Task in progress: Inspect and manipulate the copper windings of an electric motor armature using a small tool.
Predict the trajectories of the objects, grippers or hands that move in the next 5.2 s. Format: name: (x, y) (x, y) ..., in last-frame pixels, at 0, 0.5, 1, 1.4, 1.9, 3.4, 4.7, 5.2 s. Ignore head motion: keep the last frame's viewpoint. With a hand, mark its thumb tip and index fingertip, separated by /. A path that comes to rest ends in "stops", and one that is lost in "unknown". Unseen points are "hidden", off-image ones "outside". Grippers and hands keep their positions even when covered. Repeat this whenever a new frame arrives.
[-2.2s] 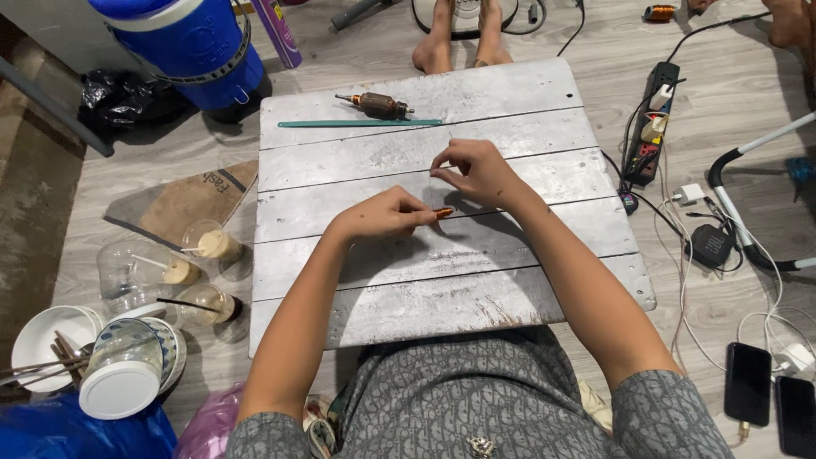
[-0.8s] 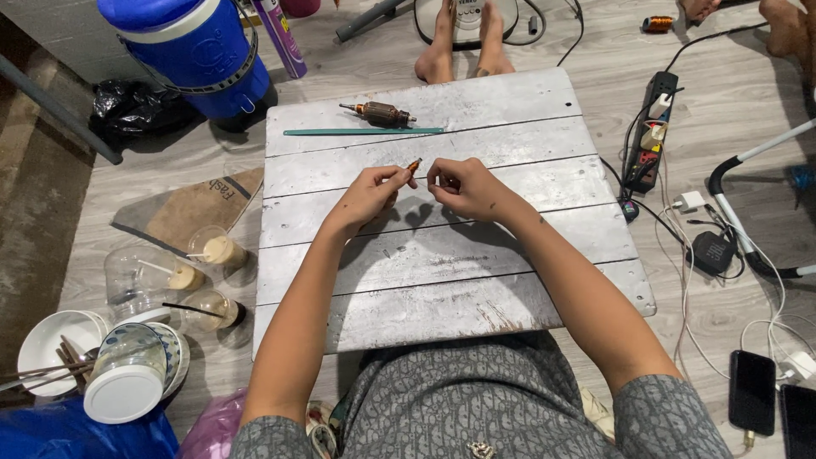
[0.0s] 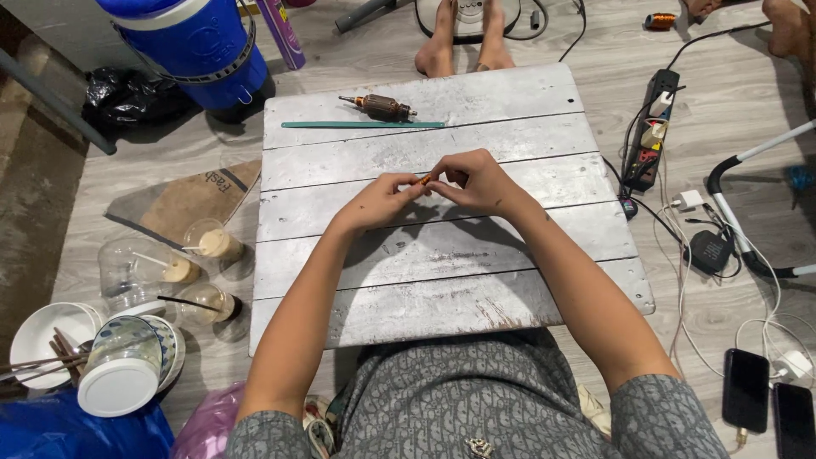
copper-wound rod tool: (422, 182) (418, 169) (420, 191) (408, 157) (422, 196) (418, 187) (392, 200) (403, 213)
left hand: (426, 190)/(428, 201) (417, 175)/(422, 184) (427, 202)/(430, 196) (406, 162)/(411, 176) (433, 206)/(435, 206) (427, 195)/(427, 190) (407, 179)/(415, 197) (414, 183)/(423, 199)

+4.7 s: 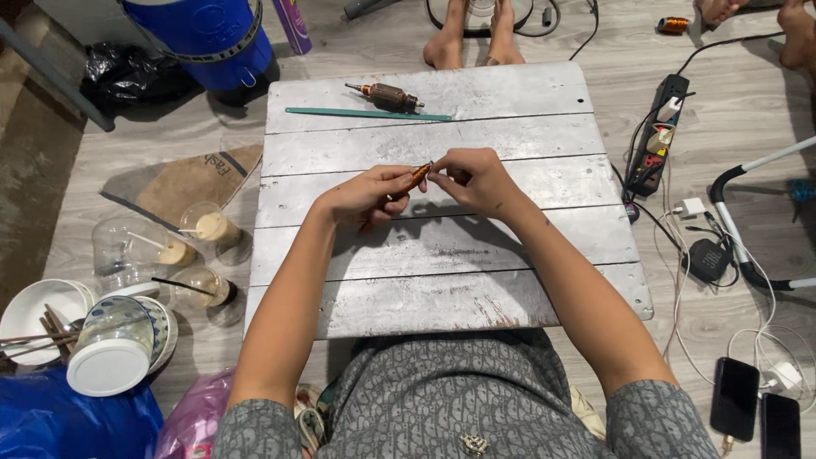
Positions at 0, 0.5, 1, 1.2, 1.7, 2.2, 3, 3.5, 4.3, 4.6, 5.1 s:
copper-wound rod tool: (398, 195) (408, 209) (407, 225) (405, 232) (407, 227) (412, 218) (405, 169) (434, 179) (445, 156) (448, 161) (446, 167)
left hand: (414, 174)/(421, 193) (421, 179)/(429, 195) (437, 214)/(443, 232) (438, 220)/(443, 231) (436, 198)/(443, 206) (434, 178)/(442, 193) (384, 123)/(400, 131) (414, 136)/(425, 144) (427, 149)/(435, 147) (432, 165)/(435, 157) (435, 173)/(436, 160)
right hand: (433, 179)/(434, 174) (437, 174)/(436, 172) (443, 203)/(441, 205) (443, 208)/(442, 209) (441, 197)/(445, 191) (441, 185)/(444, 178) (430, 179)/(424, 179) (440, 176)/(428, 186) (459, 166)/(458, 159) (463, 168)/(463, 161) (461, 174)/(466, 167)

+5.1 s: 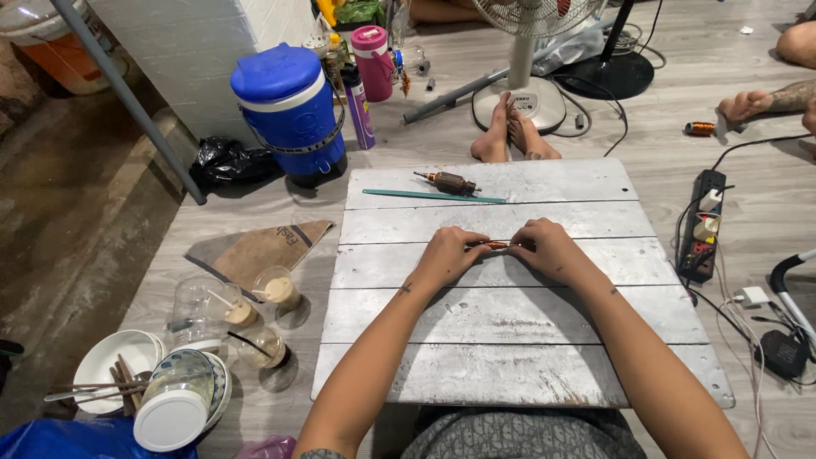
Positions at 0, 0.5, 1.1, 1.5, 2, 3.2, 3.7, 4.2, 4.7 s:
copper-wound rod tool: (497, 245) (492, 249) (492, 247) (507, 253) (543, 252) (494, 248) (519, 224) (553, 198) (582, 195)
electric motor armature: (449, 184) (449, 184) (449, 184) (449, 184) (445, 189) (435, 250) (442, 246) stops
left hand: (488, 250)/(488, 239) (489, 256)/(487, 244) (483, 255)/(481, 244) (471, 243)/(474, 225) (437, 191)/(447, 182) (480, 265)/(487, 232) (465, 242)/(463, 228) (449, 236)/(457, 223) (436, 229)/(443, 220)
right hand: (511, 251)/(516, 246) (498, 257)/(498, 249) (504, 255)/(502, 246) (502, 258)/(499, 247) (482, 263)/(482, 248) (498, 256)/(490, 245) (513, 228)/(508, 217) (547, 200)/(548, 188) (578, 197)/(581, 188)

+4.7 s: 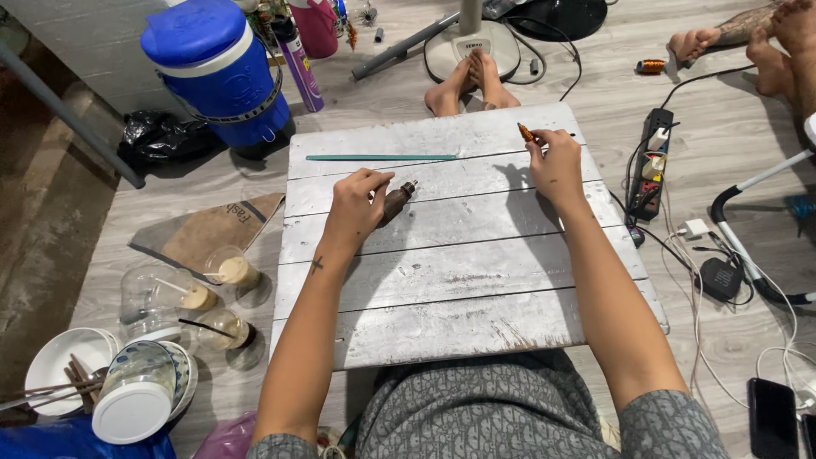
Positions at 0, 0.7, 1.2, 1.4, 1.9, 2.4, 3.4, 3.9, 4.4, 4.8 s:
copper-wound rod tool: (532, 139) (539, 151) (534, 154) (532, 155) (532, 156) (557, 177) stops
left hand: (387, 184)/(393, 174) (371, 188)/(371, 182) (346, 196)/(361, 185) (347, 191)/(350, 183) (342, 183)/(343, 176) (386, 187)/(383, 167) (410, 215)/(419, 210) (414, 212)/(417, 204) (417, 224)/(419, 210) (417, 229)/(425, 216)
right hand: (530, 142)/(532, 132) (538, 155)/(541, 155) (534, 154)/(544, 162) (531, 157)/(543, 163) (533, 160)/(544, 165) (444, 192)/(445, 160) (424, 215)/(421, 210) (425, 213)/(420, 215) (423, 215)/(420, 217) (422, 222)/(420, 229)

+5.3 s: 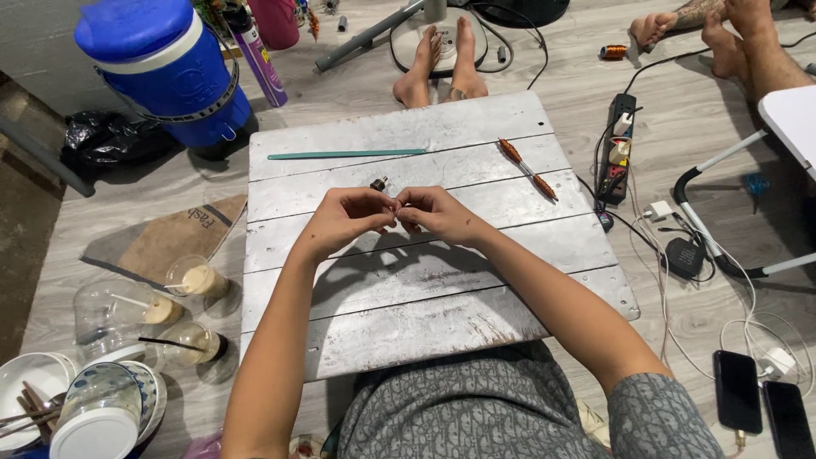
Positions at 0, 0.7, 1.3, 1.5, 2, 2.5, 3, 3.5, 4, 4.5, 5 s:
left hand: (388, 215)/(394, 207) (363, 187)/(366, 171) (365, 194)/(370, 187) (379, 207)/(381, 198) (378, 201)/(382, 193) (368, 195)/(371, 190) (332, 172)/(329, 172) (305, 169)/(319, 194) (302, 154)/(309, 162) (269, 169)/(277, 138) (276, 170)/(276, 149)
right hand: (397, 212)/(396, 218) (396, 208)/(398, 209) (403, 203)/(391, 198) (401, 209)/(388, 202) (398, 213)/(398, 214) (408, 200)/(410, 203) (405, 200)/(401, 201) (405, 223)/(394, 199) (439, 162)/(430, 193) (451, 151)/(440, 145) (447, 168)/(458, 107)

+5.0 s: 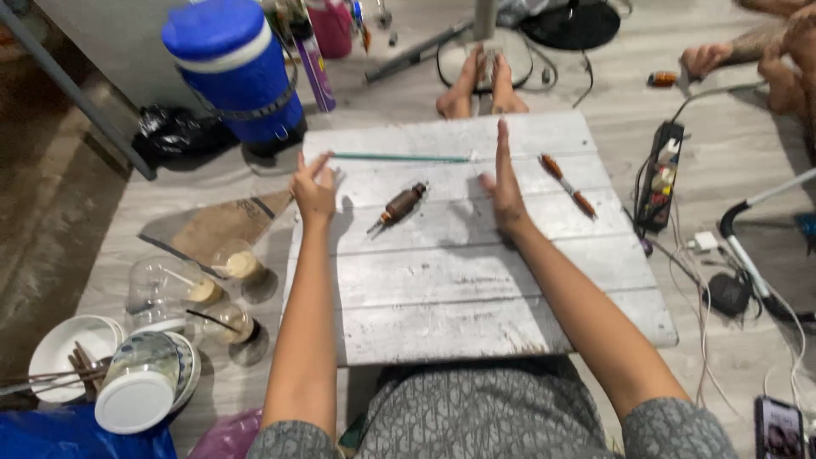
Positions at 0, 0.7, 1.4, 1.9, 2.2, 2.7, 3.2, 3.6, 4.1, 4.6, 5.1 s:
electric motor armature: (402, 205) (402, 205) (403, 192) (407, 181) (415, 187) (416, 194) (419, 194) (421, 191) (413, 181) (436, 212) (448, 230)
left hand: (324, 168)/(326, 149) (351, 168)/(339, 188) (412, 208)/(395, 193) (416, 190)/(423, 176) (399, 183)/(425, 190) (401, 191)/(430, 191) (398, 187)/(432, 190) (410, 189)/(428, 180) (406, 185)/(416, 178) (429, 214)/(432, 208) (443, 236)/(440, 226)
right hand: (488, 178)/(504, 121) (407, 236)/(397, 226) (447, 196)/(448, 193) (446, 192)/(445, 183) (442, 196)/(444, 192) (433, 205)/(443, 202) (428, 213)/(440, 210) (431, 215)/(442, 211) (430, 218)/(427, 214) (452, 220)/(444, 216) (447, 205)/(450, 200)

